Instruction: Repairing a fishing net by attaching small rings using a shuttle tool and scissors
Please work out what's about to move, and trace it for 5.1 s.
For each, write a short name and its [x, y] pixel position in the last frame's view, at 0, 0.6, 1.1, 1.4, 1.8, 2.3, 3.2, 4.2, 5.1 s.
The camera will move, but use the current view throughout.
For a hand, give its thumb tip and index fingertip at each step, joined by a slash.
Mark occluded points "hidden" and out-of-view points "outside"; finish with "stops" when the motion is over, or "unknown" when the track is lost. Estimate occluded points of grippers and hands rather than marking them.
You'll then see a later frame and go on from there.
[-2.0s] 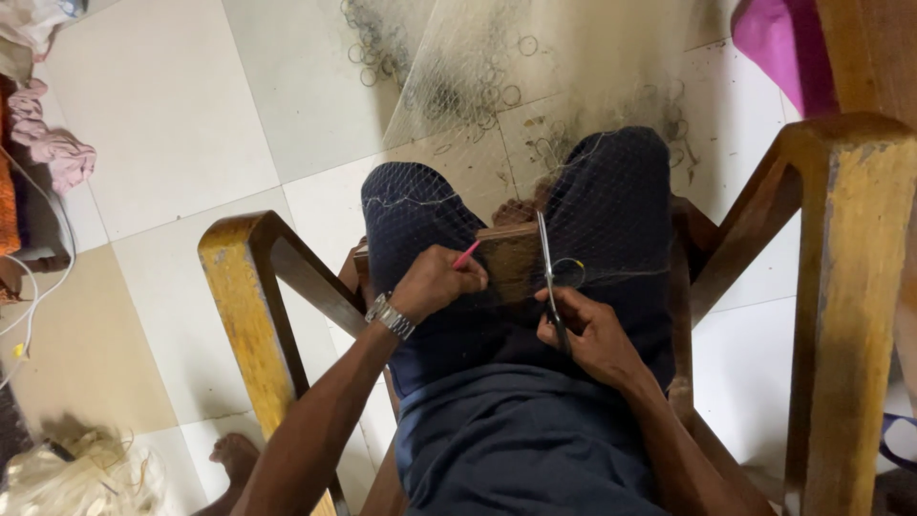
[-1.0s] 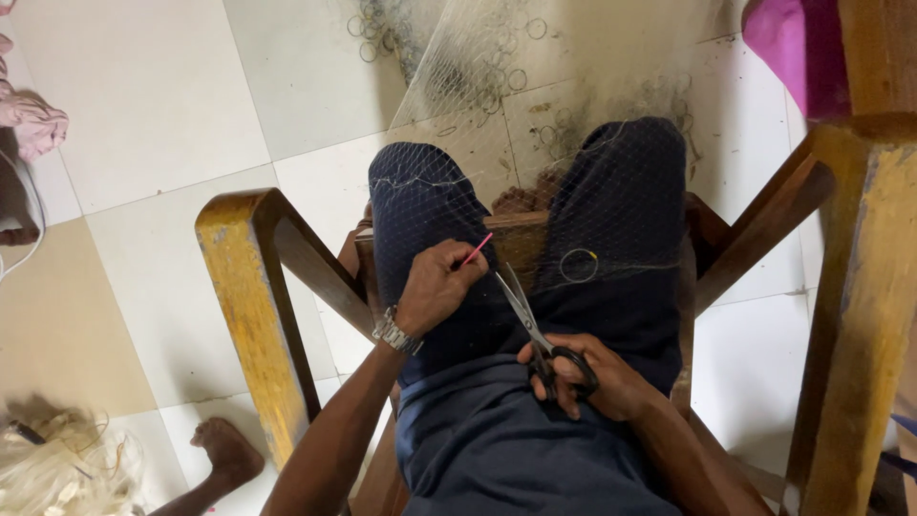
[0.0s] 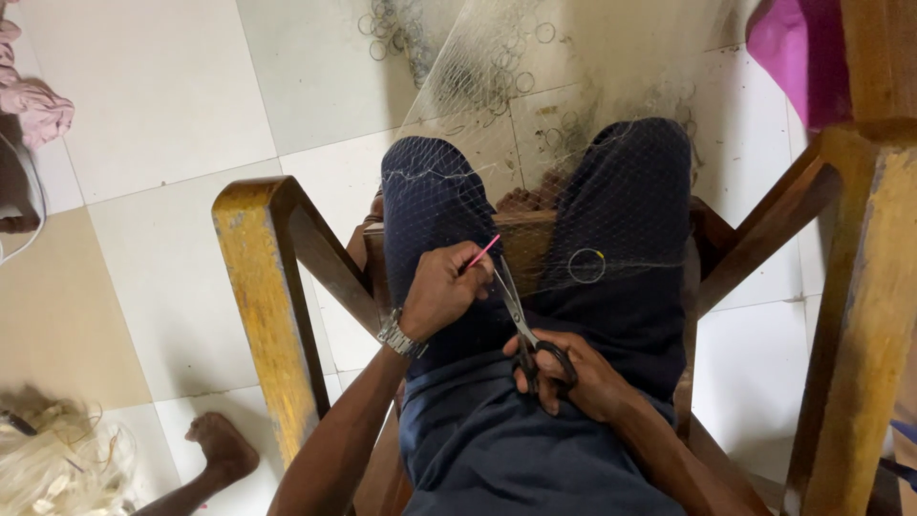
black-handled scissors: [524, 333] [515, 333] [577, 343] [576, 346] [548, 337] [561, 333] [591, 352] [637, 364] [639, 370]
pink netting shuttle: [481, 254] [479, 268] [394, 246] [366, 254] [347, 244] [358, 248] [349, 251] [353, 257] [431, 329]
translucent fishing net with rings: [553, 120] [549, 121] [535, 120] [535, 120] [542, 116] [541, 116] [538, 118] [540, 120] [553, 121]
left hand: [485, 269]/[488, 279] [488, 273]/[486, 288] [424, 239]/[433, 252] [398, 242]/[410, 257] [378, 223]/[389, 242] [389, 237]/[393, 257] [376, 238]/[384, 260] [380, 250]/[387, 267] [460, 326]/[460, 342]
right hand: [536, 352]/[505, 356] [516, 353]/[498, 352] [600, 386]/[555, 369] [588, 389]/[558, 372] [551, 376]/[540, 361] [562, 379]/[568, 339] [622, 399]/[601, 347] [671, 405]/[662, 383] outside

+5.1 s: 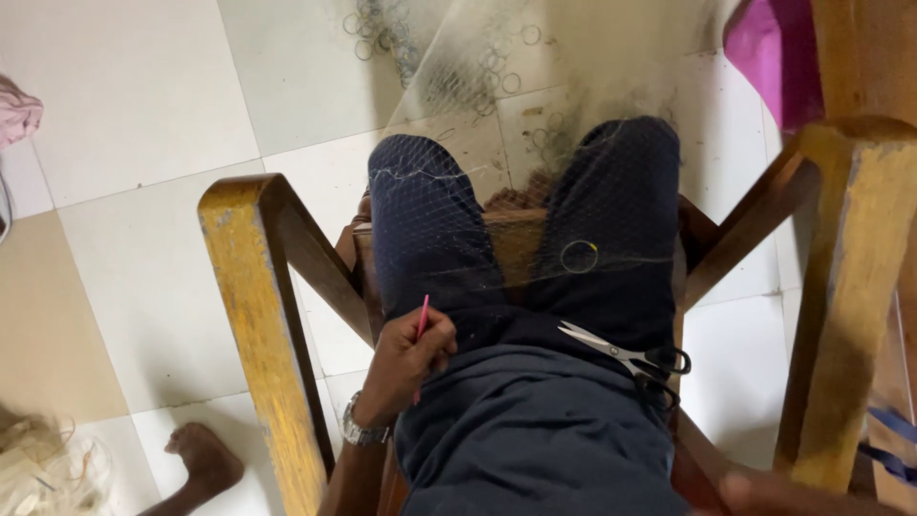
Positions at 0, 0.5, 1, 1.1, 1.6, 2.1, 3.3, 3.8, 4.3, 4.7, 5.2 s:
pink netting shuttle: [421, 327] [422, 324] [422, 320] [428, 321] [427, 395] [454, 396] [427, 448] [414, 506] [383, 484] [324, 502] [280, 501]
translucent fishing net with rings: [539, 118] [542, 116] [555, 122] [549, 127] [505, 122] [498, 127] [519, 128] [513, 143] [530, 140] [540, 134] [527, 135]
left hand: [450, 323]/[451, 339] [449, 321]/[452, 332] [445, 317]/[449, 335] [448, 322]/[460, 339] [429, 390]/[476, 369] [461, 408]/[491, 360] [476, 329]/[484, 324] [494, 353]/[498, 349] [485, 342]/[491, 332] [492, 352]/[498, 342] [485, 332]/[470, 333]

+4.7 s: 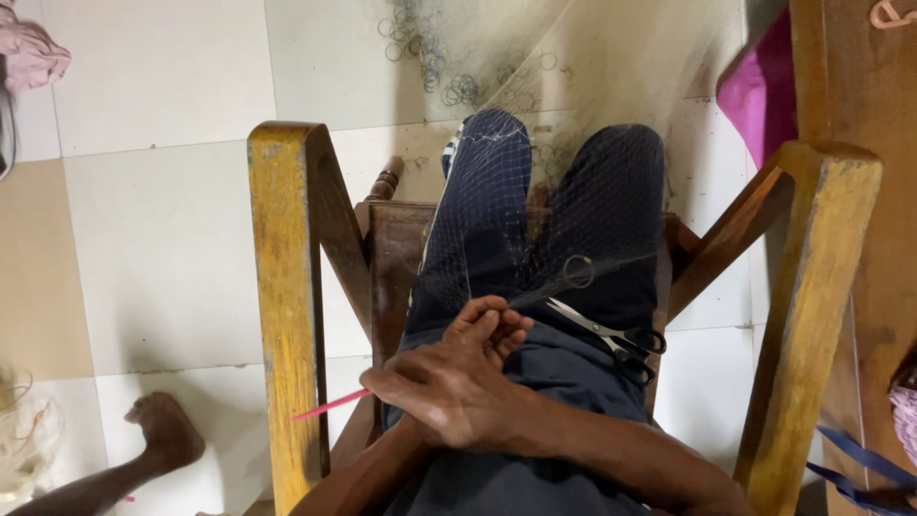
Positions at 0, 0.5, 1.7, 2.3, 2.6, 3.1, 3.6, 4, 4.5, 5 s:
pink netting shuttle: [338, 401] [305, 383] [502, 310] [530, 325] [627, 261] [650, 173] [610, 247] [626, 218] [600, 180] [312, 358]
translucent fishing net with rings: [565, 118] [554, 117] [553, 112] [550, 114] [545, 115] [545, 116] [540, 115] [536, 116] [542, 117] [548, 118]
left hand: [495, 314]/[501, 306] [491, 295]/[476, 295] [490, 291]/[480, 276] [482, 295]/[478, 280] [467, 303]/[477, 286] [470, 295]/[466, 259] [476, 317]/[470, 268] [470, 310]/[463, 259] [470, 306]/[463, 263] [466, 302]/[464, 277]
right hand: [381, 382]/[385, 384] [366, 359]/[337, 362] [514, 310]/[511, 305] [531, 324]/[519, 308] [594, 268]/[580, 253] [615, 188]/[601, 180] [576, 258]/[558, 238] [590, 255]/[582, 214] [557, 242]/[542, 201] [364, 333]/[349, 345]

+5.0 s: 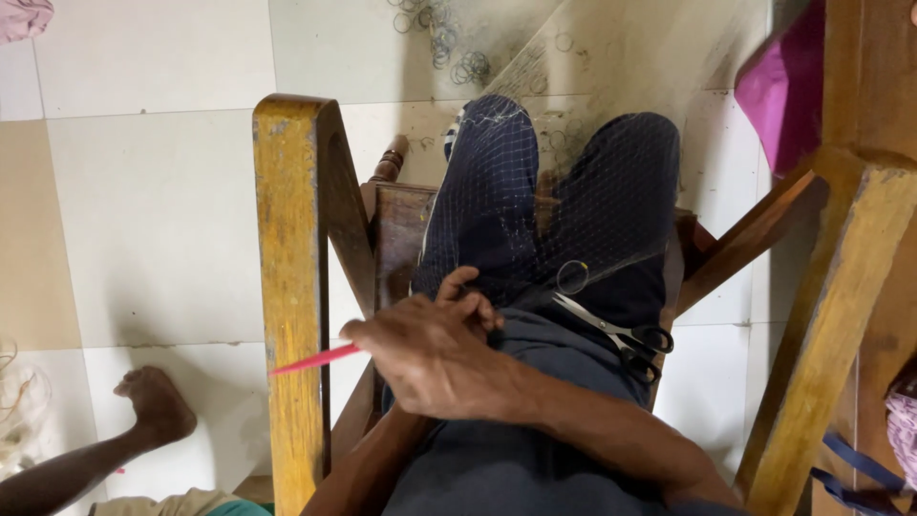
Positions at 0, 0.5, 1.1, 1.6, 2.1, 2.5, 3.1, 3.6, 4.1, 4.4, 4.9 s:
pink netting shuttle: [322, 358] [312, 391] [321, 382] [319, 395] [333, 401] [382, 329] [362, 384] [366, 376] [338, 388] [330, 385] [312, 394]
left hand: [475, 298]/[475, 271] [477, 299]/[478, 292] [472, 299]/[476, 293] [471, 299]/[474, 292] [469, 287]/[474, 292] [462, 284]/[470, 295] [466, 277]/[473, 292] [457, 283]/[473, 289] [495, 292]/[482, 289] [487, 280]/[475, 279] [494, 278]/[482, 273]
right hand: [377, 332]/[362, 345] [359, 363]/[348, 373] [383, 356]/[359, 368] [388, 369]/[359, 378] [398, 377]/[365, 371] [416, 339]/[413, 346] [430, 360]/[396, 360] [408, 353]/[384, 362] [374, 361]/[363, 366] [368, 356]/[361, 362] [352, 358]/[345, 366]

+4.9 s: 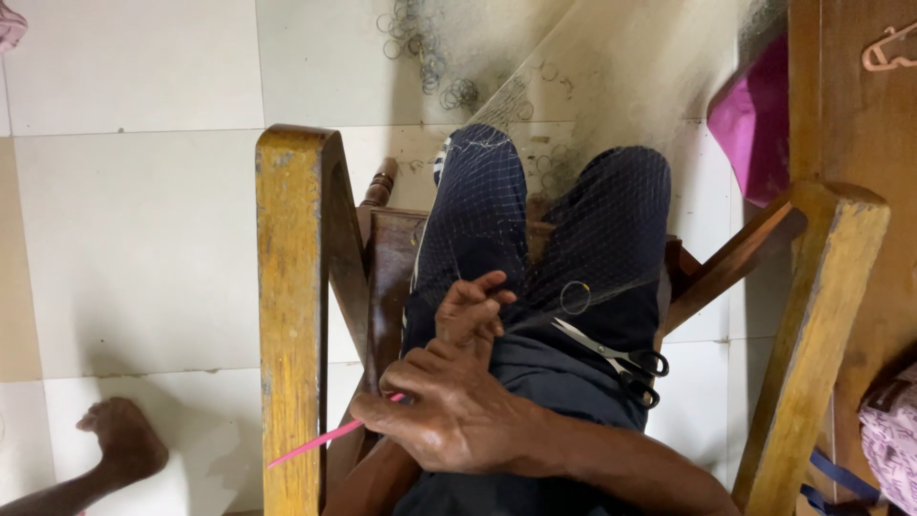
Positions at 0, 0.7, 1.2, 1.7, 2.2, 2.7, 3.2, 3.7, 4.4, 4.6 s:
pink netting shuttle: [330, 437] [309, 450] [504, 286] [541, 291] [513, 296] [486, 295] [487, 290] [694, 323] [566, 316] [564, 272]
translucent fishing net with rings: [563, 129] [558, 123] [547, 120] [546, 121] [548, 125] [547, 128] [557, 125] [576, 123] [588, 116] [588, 109]
left hand: [496, 304]/[484, 300] [502, 314]/[487, 299] [511, 320]/[504, 309] [506, 340]/[492, 334] [505, 337]/[491, 331] [506, 334]/[491, 328] [507, 331]/[494, 324] [506, 314]/[501, 304] [530, 307]/[531, 303] [532, 305]/[532, 303]
right hand: [370, 398]/[362, 406] [351, 418]/[338, 420] [505, 306]/[499, 290] [580, 293]/[568, 302] [544, 292]/[543, 302] [512, 289]/[520, 304] [508, 281]/[518, 287] [690, 325]/[663, 329] [579, 322]/[591, 331] [542, 295]/[541, 314]

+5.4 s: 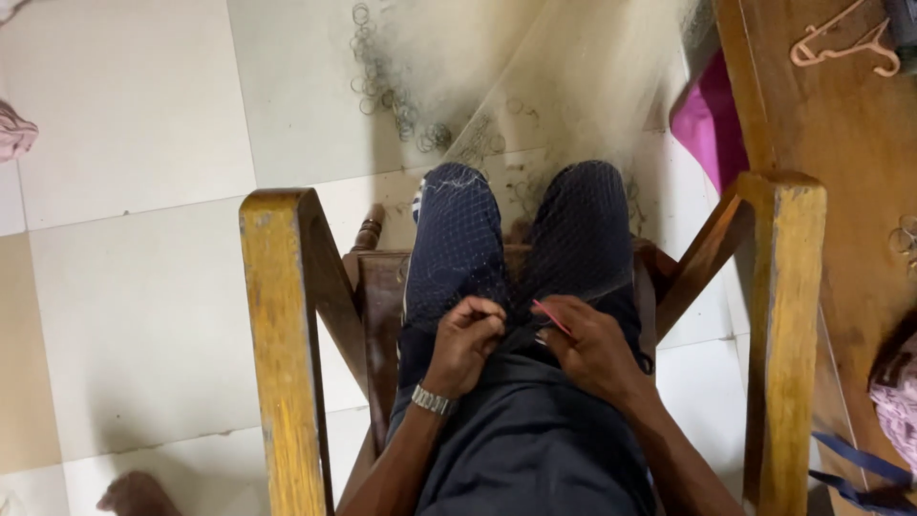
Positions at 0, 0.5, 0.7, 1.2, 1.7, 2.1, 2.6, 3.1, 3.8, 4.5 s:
pink netting shuttle: [553, 318] [554, 292] [642, 268] [793, 105] outside outside outside [576, 262] [591, 345] [670, 243]
translucent fishing net with rings: [530, 132] [533, 93] [533, 72] [561, 15] outside outside outside [535, 25] [558, 21] [581, 34]
left hand: [499, 315]/[496, 306] [454, 252]/[473, 249] [462, 221]/[503, 220] [370, 113]/[373, 105] [356, 64]/[374, 62] outside/[507, 3] [621, 197]/[633, 196] [633, 334]/[638, 336] [515, 206]/[537, 186] [386, 163]/[356, 132]
right hand: [534, 328]/[533, 310] [551, 289]/[541, 283] [619, 258]/[602, 250] [751, 93]/[738, 106] outside/[864, 18] outside [868, 151]/[857, 146] [589, 271]/[587, 273] [627, 353]/[587, 325] [667, 268]/[665, 247]

